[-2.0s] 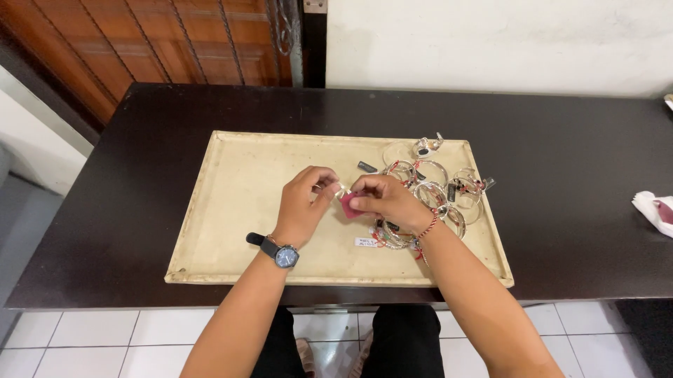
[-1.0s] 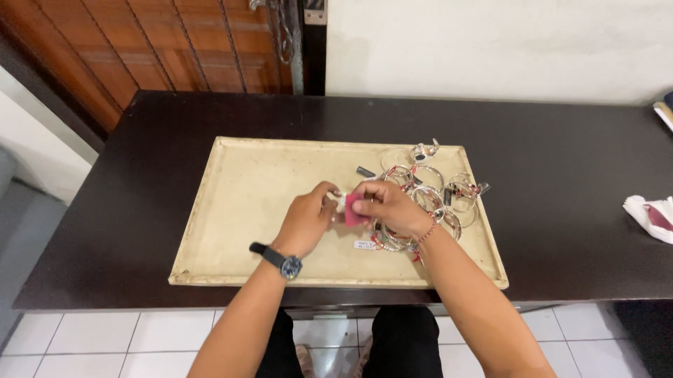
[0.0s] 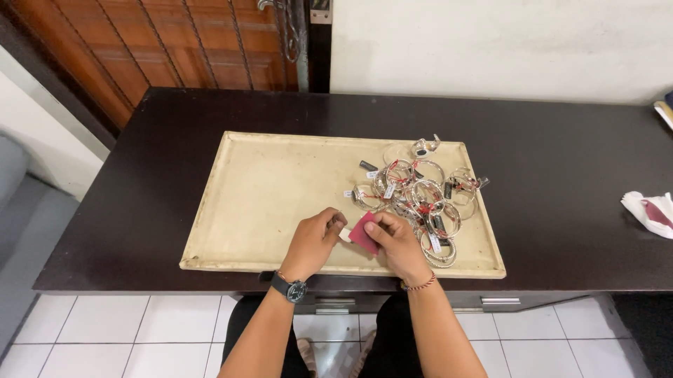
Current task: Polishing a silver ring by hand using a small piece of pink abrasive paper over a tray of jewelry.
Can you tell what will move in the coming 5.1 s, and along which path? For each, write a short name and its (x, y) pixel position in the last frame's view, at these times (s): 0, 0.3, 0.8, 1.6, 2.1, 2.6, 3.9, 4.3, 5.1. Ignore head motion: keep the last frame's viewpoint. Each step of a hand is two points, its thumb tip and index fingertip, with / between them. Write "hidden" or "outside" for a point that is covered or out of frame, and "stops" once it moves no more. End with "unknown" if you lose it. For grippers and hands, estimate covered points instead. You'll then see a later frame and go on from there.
pink abrasive paper: (364, 234) (364, 221) (365, 180) (368, 172) (369, 170) (363, 176) (358, 178) (358, 174) (358, 179)
silver ring-shaped bangle: (343, 231) (344, 224) (342, 192) (344, 163) (357, 167) (360, 170) (359, 167) (362, 176) (361, 167)
left hand: (340, 224)/(344, 222) (339, 209)/(344, 218) (339, 163)/(346, 186) (345, 161)/(345, 161) (365, 180)/(354, 152) (371, 194)/(363, 146) (371, 195)/(360, 143) (372, 201)/(365, 152) (370, 194)/(361, 144)
right hand: (365, 223)/(369, 232) (362, 210)/(367, 217) (364, 169)/(364, 178) (367, 159)/(368, 161) (364, 160)/(362, 161) (363, 167)/(369, 168) (350, 173)/(358, 169) (359, 165)/(368, 164) (353, 177)/(360, 170)

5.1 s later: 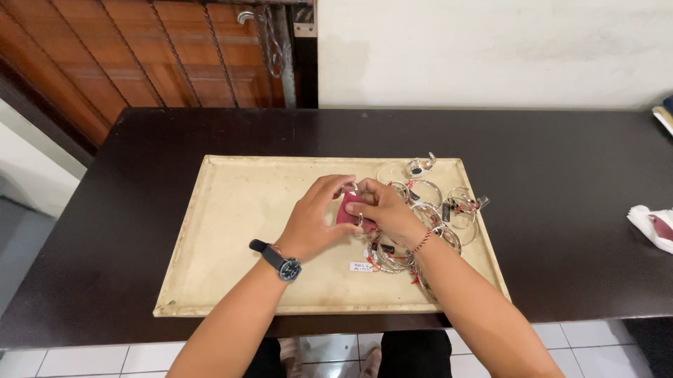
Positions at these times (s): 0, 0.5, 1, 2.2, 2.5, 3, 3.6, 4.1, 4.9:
right hand: (346, 209)/(354, 200) (341, 213)/(349, 199) (348, 198)/(353, 196) (350, 191)/(353, 200) (341, 205)/(349, 203) (340, 221)/(343, 203) (352, 196)/(359, 201) (358, 190)/(362, 199) (346, 205)/(346, 191)

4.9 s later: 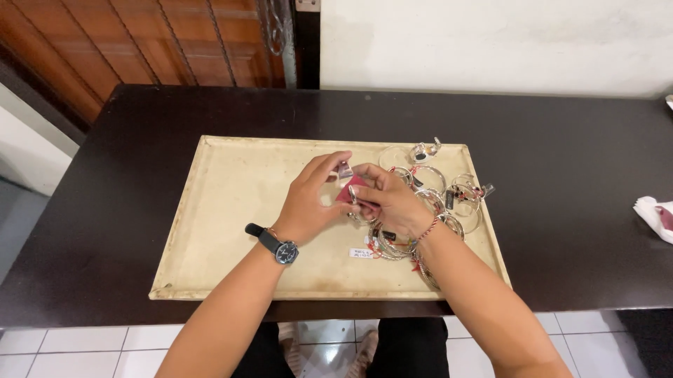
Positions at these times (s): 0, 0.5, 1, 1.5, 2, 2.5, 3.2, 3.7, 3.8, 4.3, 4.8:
pink abrasive paper: (352, 191) (358, 194) (359, 188) (355, 191) (361, 187) (356, 198) (350, 192) (346, 197) (352, 188) (354, 180) (357, 172)
silver ring-shaped bangle: (348, 183) (350, 187) (346, 181) (339, 176) (342, 179) (339, 182) (338, 179) (340, 176) (341, 173) (353, 165) (352, 189)
left hand: (363, 208)/(348, 151) (359, 207)/(355, 161) (361, 210)/(345, 149) (353, 196)/(336, 146) (359, 202)/(340, 150) (357, 198)/(337, 145) (357, 193)/(337, 145) (355, 201)/(339, 153) (361, 197)/(343, 144) (356, 192)/(354, 183) (362, 198)/(355, 201)
right hand: (347, 190)/(347, 176) (349, 185)/(356, 180) (352, 177)/(357, 176) (353, 182)/(351, 178) (369, 193)/(354, 176) (348, 197)/(344, 190) (353, 181)/(353, 185) (346, 190)/(353, 193) (352, 181)/(355, 187) (358, 174)/(364, 184) (366, 168)/(367, 183)

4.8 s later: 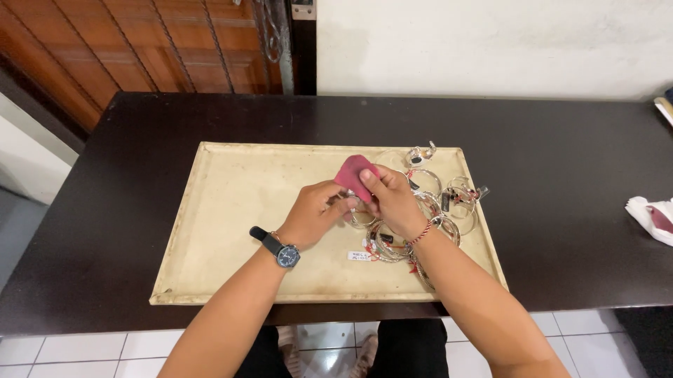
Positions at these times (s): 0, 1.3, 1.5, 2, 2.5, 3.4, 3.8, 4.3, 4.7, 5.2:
pink abrasive paper: (355, 176) (354, 180) (351, 197) (351, 191) (352, 186) (355, 183) (363, 182) (363, 180) (361, 177) (353, 185)
silver ring-shaped bangle: (350, 192) (348, 197) (350, 175) (349, 173) (344, 173) (347, 179) (349, 185) (348, 188) (352, 191) (341, 185)
left hand: (360, 201)/(354, 205) (354, 199)/(354, 191) (350, 194)/(351, 186) (351, 189)/(353, 183) (342, 193)/(341, 195) (345, 195)/(344, 198) (360, 200)/(355, 204) (349, 196)/(350, 191) (353, 196)/(352, 193) (347, 198)/(346, 192)
right hand: (364, 172)/(365, 187) (356, 178)/(360, 186) (348, 190)/(355, 182) (355, 185)/(357, 184) (355, 178)/(357, 181) (355, 180)/(358, 177) (361, 179)/(364, 183) (357, 173)/(357, 168) (362, 172)/(360, 177) (354, 183)/(356, 183)

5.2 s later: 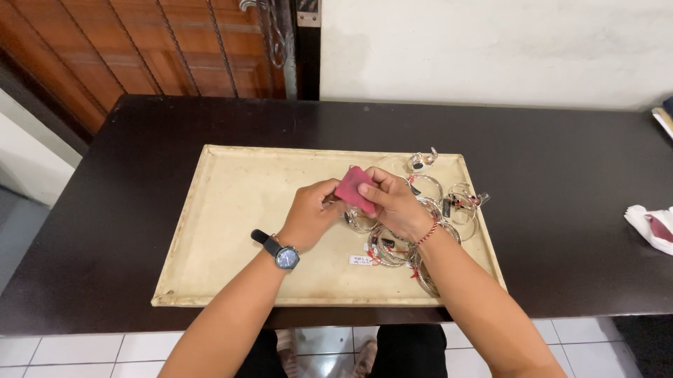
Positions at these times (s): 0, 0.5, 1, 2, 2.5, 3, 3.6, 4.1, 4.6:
pink abrasive paper: (355, 189) (352, 200) (348, 201) (352, 198) (359, 197) (355, 201) (352, 201) (352, 204) (357, 201)
left hand: (349, 202)/(348, 196) (345, 193)/(345, 190) (344, 191)/(342, 195) (338, 185)/(346, 176) (344, 189)/(348, 175) (341, 187)/(347, 172) (342, 180)/(334, 150) (348, 186)/(343, 147) (344, 185)/(339, 148)

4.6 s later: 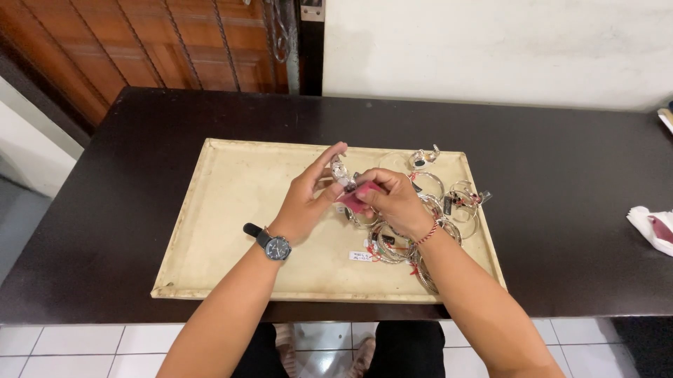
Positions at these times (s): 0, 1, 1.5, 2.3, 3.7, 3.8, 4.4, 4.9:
left hand: (346, 180)/(342, 143) (340, 173)/(343, 158) (340, 176)/(341, 154) (339, 175)/(341, 151) (341, 180)/(341, 156) (342, 180)/(342, 156) (339, 174)/(338, 157) (344, 177)/(347, 160)

